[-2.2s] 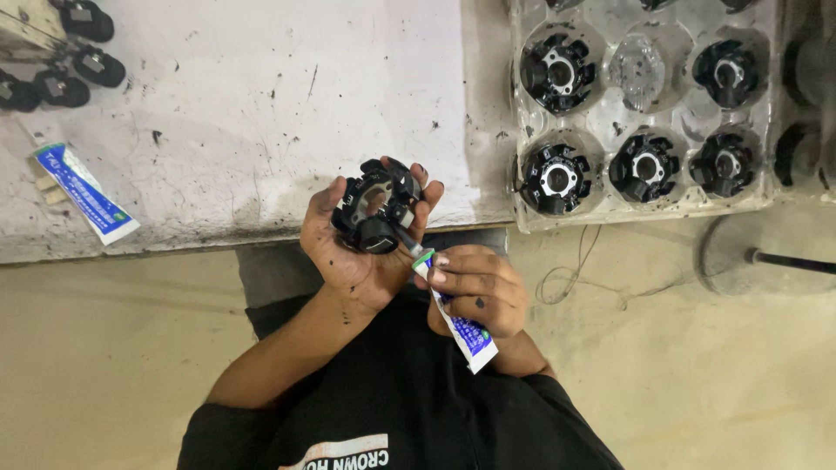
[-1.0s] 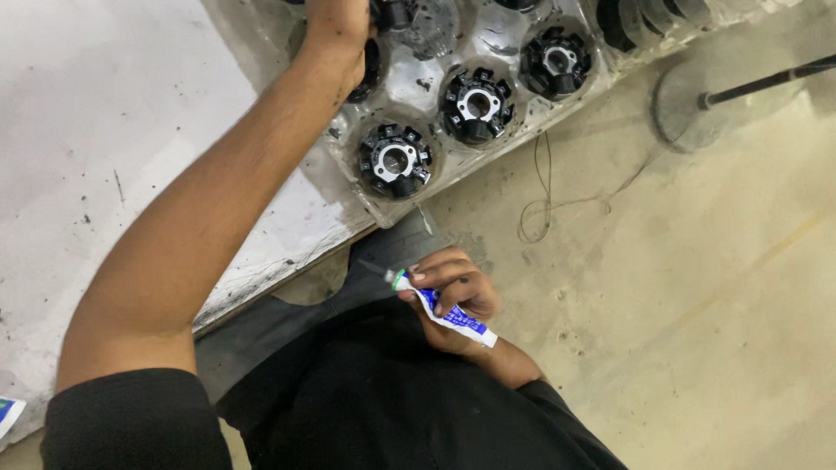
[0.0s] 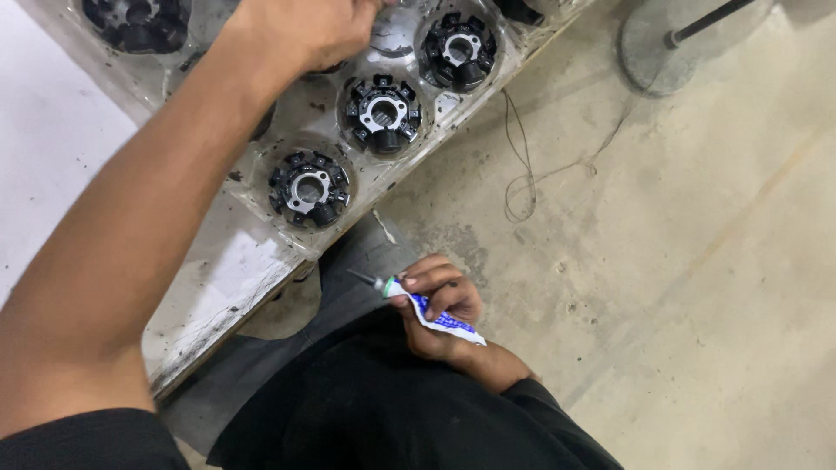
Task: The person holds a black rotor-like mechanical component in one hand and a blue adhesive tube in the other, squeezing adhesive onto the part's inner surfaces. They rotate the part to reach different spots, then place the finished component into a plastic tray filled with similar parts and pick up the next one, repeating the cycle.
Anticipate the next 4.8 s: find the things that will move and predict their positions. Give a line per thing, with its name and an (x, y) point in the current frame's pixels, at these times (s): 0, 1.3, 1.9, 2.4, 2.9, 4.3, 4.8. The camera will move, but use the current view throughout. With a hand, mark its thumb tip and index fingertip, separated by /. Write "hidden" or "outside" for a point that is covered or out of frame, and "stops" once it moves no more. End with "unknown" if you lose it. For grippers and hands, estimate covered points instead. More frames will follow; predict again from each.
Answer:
blue and white adhesive tube: (435, 315) (339, 357) (344, 352) (351, 345) (336, 349) (420, 302) (417, 287)
black rotor with metal ring: hidden (184, 299) (191, 299) (197, 296) (204, 297) hidden outside
right hand: (393, 294)/(431, 306) (298, 345)/(334, 340) (302, 342)/(337, 342) (302, 334)/(341, 337) (299, 345)/(331, 336) (375, 288)/(412, 298) (378, 275)/(413, 281)

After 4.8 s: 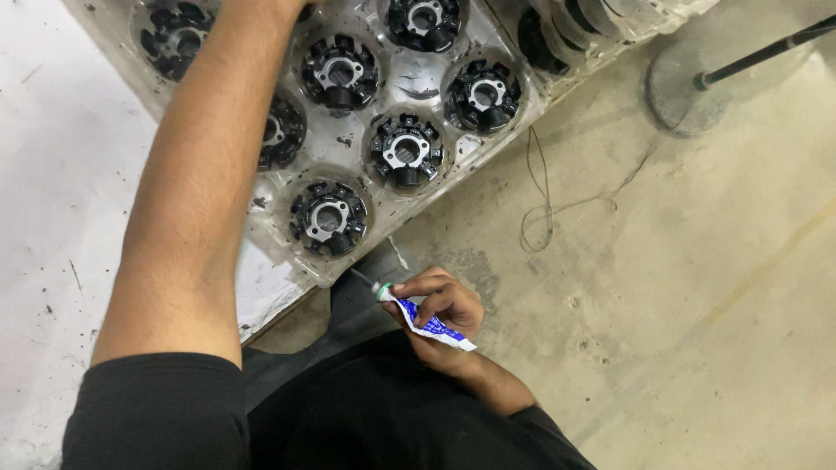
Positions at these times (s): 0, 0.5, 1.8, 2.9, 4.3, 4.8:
blue and white adhesive tube: (426, 322) (432, 307) (332, 386) outside outside outside
black rotor with metal ring: hidden hidden (80, 458) outside (179, 442) (186, 431)
right hand: (388, 306)/(422, 317) (398, 294)/(429, 304) (293, 395)/(330, 379) outside (276, 459)/(313, 468) (280, 452)/(322, 458)

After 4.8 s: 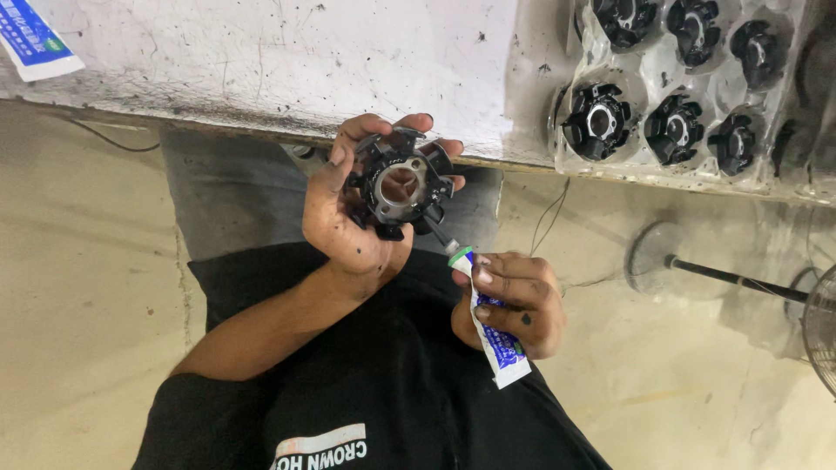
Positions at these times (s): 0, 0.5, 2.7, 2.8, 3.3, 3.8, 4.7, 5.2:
blue and white adhesive tube: (491, 320) (514, 340) (435, 155) (430, 158) (427, 157) (441, 166) (510, 240) (482, 317)
black rotor with metal ring: (734, 142) (734, 142) (734, 142) (734, 142) (734, 142) (700, 62) (395, 134) (396, 180)
left hand: (334, 154)/(387, 137) (321, 145)/(374, 118) (748, 42)/(748, 33) (736, 68)/(745, 58) (694, 169)/(713, 143) (694, 103)/(667, 43) (332, 79)/(398, 73) (331, 119)/(404, 120)
right hand: (453, 270)/(487, 302) (493, 294)/(520, 323) (434, 150)/(431, 156) (430, 148)/(428, 154) (427, 141)/(429, 147) (439, 144)/(447, 145) (482, 204)/(511, 224) (449, 287)/(477, 298)

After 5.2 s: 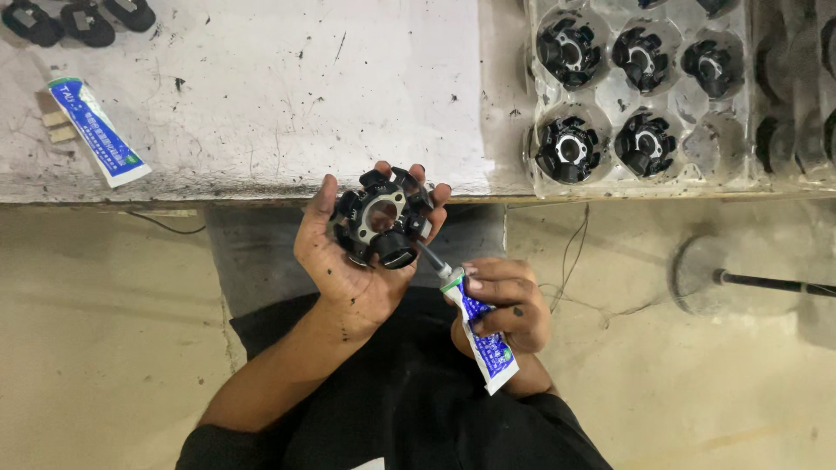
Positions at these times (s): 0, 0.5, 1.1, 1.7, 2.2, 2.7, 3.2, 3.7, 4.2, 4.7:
blue and white adhesive tube: (481, 333) (471, 323) (490, 298) (425, 214) (416, 241) (410, 214) (418, 210) (426, 209) (499, 235) (523, 352)
black rotor with metal ring: (712, 65) (712, 65) (712, 65) (712, 65) (712, 65) (712, 65) (705, 65) (577, 63) (417, 159) (411, 216)
black rotor with metal ring: (381, 217) (381, 217) (330, 185) (609, 105) (717, 165) (703, 155) stops
left hand: (325, 177)/(384, 169) (329, 179)/(386, 174) (280, 153)/(325, 136) (604, 52)/(613, 68) (721, 143)/(736, 135) (685, 63)/(685, 59) (704, 93)/(714, 59) (543, 60)/(542, 26) (356, 151)/(395, 122) (403, 238)/(432, 183)
right hand: (446, 308)/(475, 316) (442, 297)/(467, 305) (465, 261)/(487, 285) (419, 194)/(429, 193) (408, 193)/(424, 180) (410, 198)/(415, 201) (417, 200)/(420, 199) (422, 194)/(430, 194) (467, 204)/(495, 221) (482, 314)/(524, 338)

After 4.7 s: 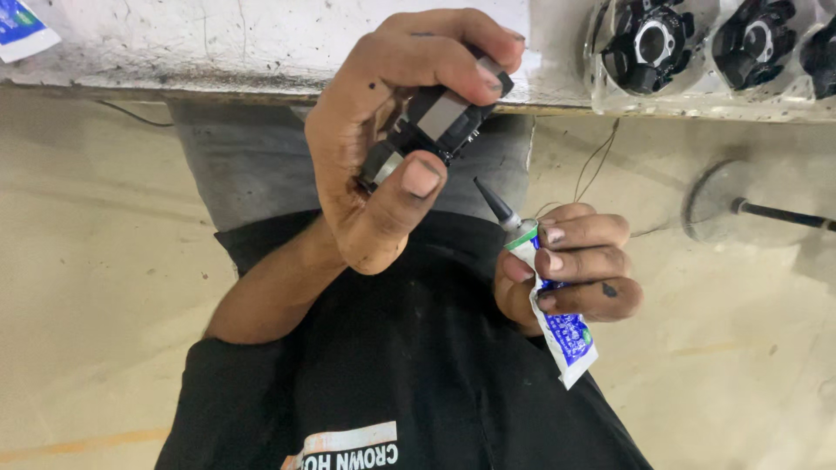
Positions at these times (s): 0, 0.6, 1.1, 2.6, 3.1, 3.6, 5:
blue and white adhesive tube: (554, 307) (526, 307) (506, 303) hidden (443, 108) (463, 93) (531, 112)
black rotor with metal ring: (431, 124) (421, 119) (422, 122) hidden hidden outside outside
left hand: (421, 165)/(470, 74) (361, 120)/(428, 84) (348, 111)/(409, 83) unknown
right hand: (509, 258)/(555, 288) (472, 259)/(526, 293) (451, 254)/(504, 295) (435, 107)/(441, 90) (434, 84)/(434, 71) (436, 58)/(464, 77) (493, 78)/(528, 101)

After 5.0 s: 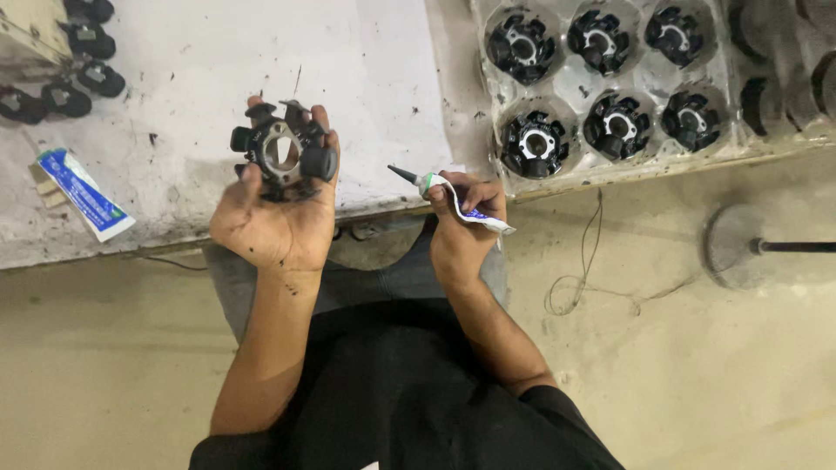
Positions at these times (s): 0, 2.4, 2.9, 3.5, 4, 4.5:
blue and white adhesive tube: (468, 209) (426, 207) (411, 217) (416, 215) (457, 259) (452, 334)
black rotor with metal ring: (281, 151) hidden outside hidden hidden hidden
black rotor with metal ring: hidden hidden hidden outside (298, 182) (318, 229)
right hand: (432, 192)/(464, 202) (410, 195)/(429, 198) (404, 205)/(415, 210) (406, 200)/(419, 207) (423, 238)/(456, 247) (416, 314)/(446, 320)

